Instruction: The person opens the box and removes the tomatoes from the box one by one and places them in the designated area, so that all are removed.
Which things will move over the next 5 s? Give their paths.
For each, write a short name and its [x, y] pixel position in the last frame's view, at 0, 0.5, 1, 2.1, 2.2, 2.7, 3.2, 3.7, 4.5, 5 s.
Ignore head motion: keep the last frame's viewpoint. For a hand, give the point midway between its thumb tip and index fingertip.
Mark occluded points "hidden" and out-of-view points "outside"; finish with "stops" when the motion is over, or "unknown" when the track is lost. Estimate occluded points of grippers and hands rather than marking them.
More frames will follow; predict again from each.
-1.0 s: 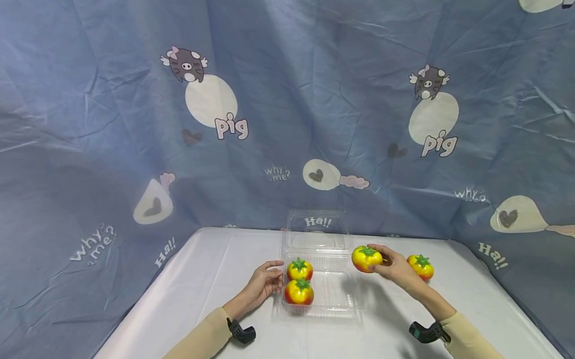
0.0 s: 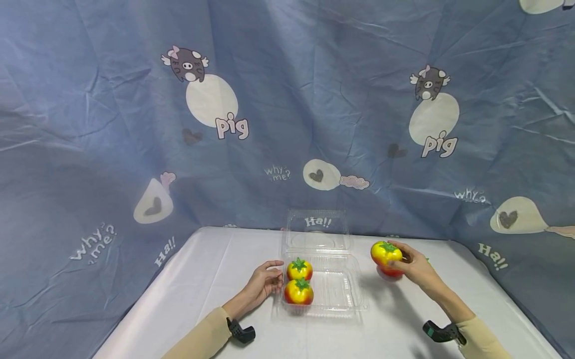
yellow-red toy tomato: [386, 254] [404, 252] [416, 252] [443, 253] [444, 253] [448, 258] [450, 261] [450, 265] [447, 270] [446, 271]
right hand: [382, 252] [399, 250] [412, 249] [441, 252] [443, 252] [449, 255] [450, 258] [450, 263] [447, 269] [446, 270]

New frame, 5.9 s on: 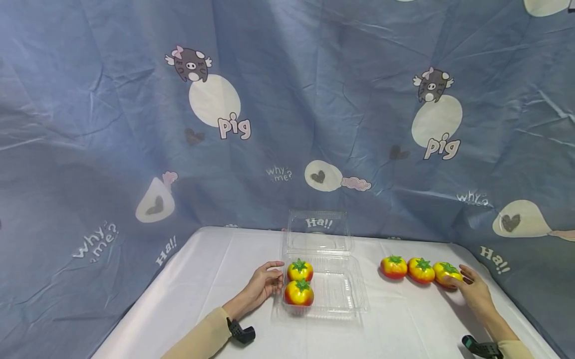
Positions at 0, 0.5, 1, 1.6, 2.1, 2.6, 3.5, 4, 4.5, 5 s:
right hand: [449, 270] [448, 265] [445, 262] [435, 255] [418, 255] [398, 254] [379, 258] [356, 266] [340, 270] [321, 279]

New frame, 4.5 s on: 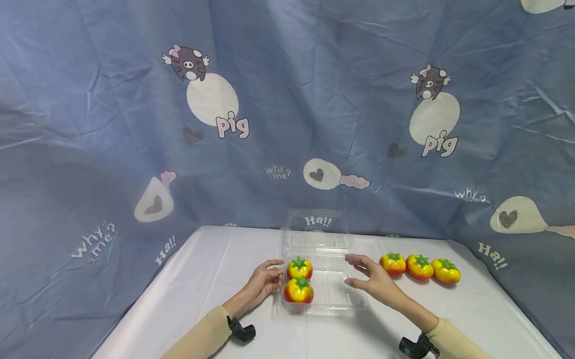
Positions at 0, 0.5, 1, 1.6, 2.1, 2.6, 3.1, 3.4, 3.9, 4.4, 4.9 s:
right hand: [339, 268] [321, 277] [310, 281] [302, 284] [300, 288] [300, 292] [300, 292] [300, 292] [300, 292] [303, 289] [306, 289]

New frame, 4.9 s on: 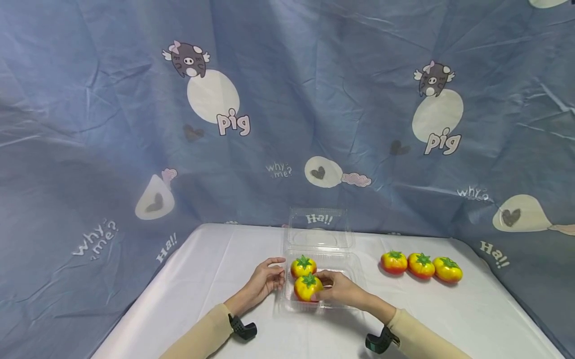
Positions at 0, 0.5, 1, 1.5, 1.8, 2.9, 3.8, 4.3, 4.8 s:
yellow-red toy tomato: [308, 288] [310, 286] [314, 284] [318, 282] [322, 280] [335, 278] [350, 281] [361, 281] [376, 281]
right hand: [307, 287] [309, 284] [313, 282] [317, 280] [320, 279] [334, 276] [349, 278] [360, 279] [375, 278]

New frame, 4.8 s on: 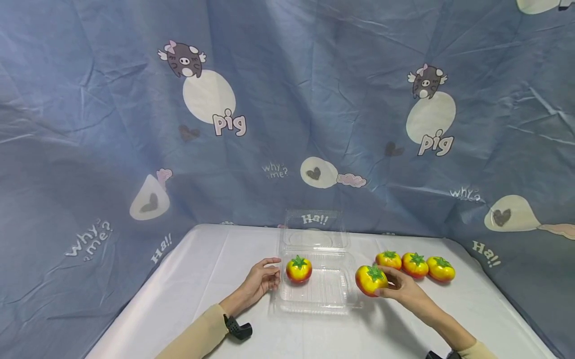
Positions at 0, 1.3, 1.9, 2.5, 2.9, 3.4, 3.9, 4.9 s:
yellow-red toy tomato: [371, 280] [401, 266] [415, 261] [431, 257] [441, 256] [454, 257] [467, 260] [472, 268]
right hand: [370, 277] [400, 264] [413, 260] [430, 256] [441, 255] [455, 257] [470, 259] [475, 265]

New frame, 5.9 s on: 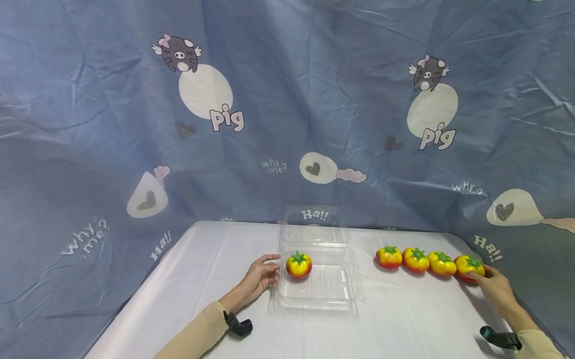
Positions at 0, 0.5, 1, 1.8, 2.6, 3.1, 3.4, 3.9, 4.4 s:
right hand: [474, 268] [474, 268] [475, 266] [470, 257] [440, 243] [410, 239] [389, 238] [359, 238] [336, 245]

